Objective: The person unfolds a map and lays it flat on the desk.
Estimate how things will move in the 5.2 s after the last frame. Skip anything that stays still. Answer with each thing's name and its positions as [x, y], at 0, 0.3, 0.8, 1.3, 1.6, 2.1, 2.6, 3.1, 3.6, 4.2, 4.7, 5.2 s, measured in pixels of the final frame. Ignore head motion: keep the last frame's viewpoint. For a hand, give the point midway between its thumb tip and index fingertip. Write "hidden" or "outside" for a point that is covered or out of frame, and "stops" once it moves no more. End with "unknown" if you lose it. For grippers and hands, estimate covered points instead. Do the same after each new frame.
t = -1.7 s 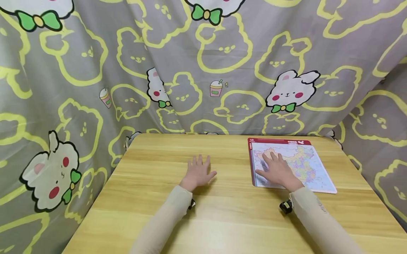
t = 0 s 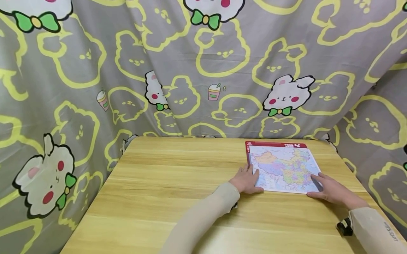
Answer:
folding map with red border: [284, 167] [284, 166] [282, 167] [273, 168] [269, 168] [261, 169] [252, 170] [243, 171] [234, 169] [226, 169] stops
right hand: [312, 187] [314, 187] [311, 188] [302, 189] [298, 189] [289, 191] [280, 192] [270, 190] [261, 189] [253, 189] [254, 187] [255, 185]

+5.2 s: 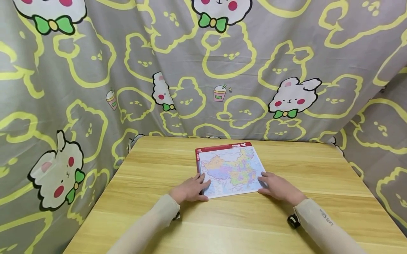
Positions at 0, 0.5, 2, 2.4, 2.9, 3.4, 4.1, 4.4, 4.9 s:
left hand: [211, 192] [215, 196] [226, 203] [228, 204] [220, 190] [210, 179] [207, 176] unknown
right hand: [260, 186] [262, 183] [264, 175] [265, 173] [260, 179] [248, 189] [233, 200] [232, 202] [232, 204]

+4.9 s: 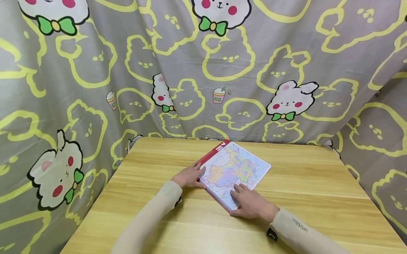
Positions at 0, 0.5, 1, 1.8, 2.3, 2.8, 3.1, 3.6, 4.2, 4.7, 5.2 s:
folding map with red border: [230, 174] [230, 173] [229, 171] [228, 169] [228, 167] [227, 166] stops
right hand: [231, 204] [232, 203] [232, 201] [237, 195] [240, 192] [241, 188] [241, 186] [242, 183] [241, 183] [228, 182] [216, 185]

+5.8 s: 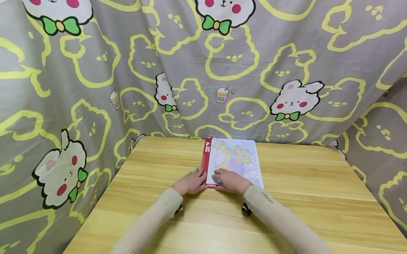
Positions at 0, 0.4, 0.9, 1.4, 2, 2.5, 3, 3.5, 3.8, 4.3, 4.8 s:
folding map with red border: [231, 163] [231, 163] [233, 163] [233, 163] [236, 162] [239, 162] [239, 161] [239, 160] [239, 159] [240, 157] [241, 155]
right hand: [214, 185] [214, 184] [218, 178] [222, 175] [229, 174] [242, 169] [250, 167] [257, 165] [261, 164] [267, 164] [272, 161]

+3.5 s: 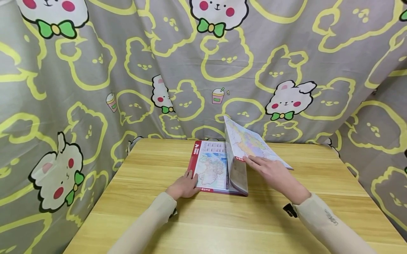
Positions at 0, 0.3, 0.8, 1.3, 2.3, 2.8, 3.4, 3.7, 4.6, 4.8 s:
left hand: [199, 183] [197, 183] [191, 182] [186, 181] unknown
right hand: [254, 164] [257, 163] [263, 162] [268, 159] [277, 165] [282, 167] [284, 169] [289, 172] [287, 180] [287, 182]

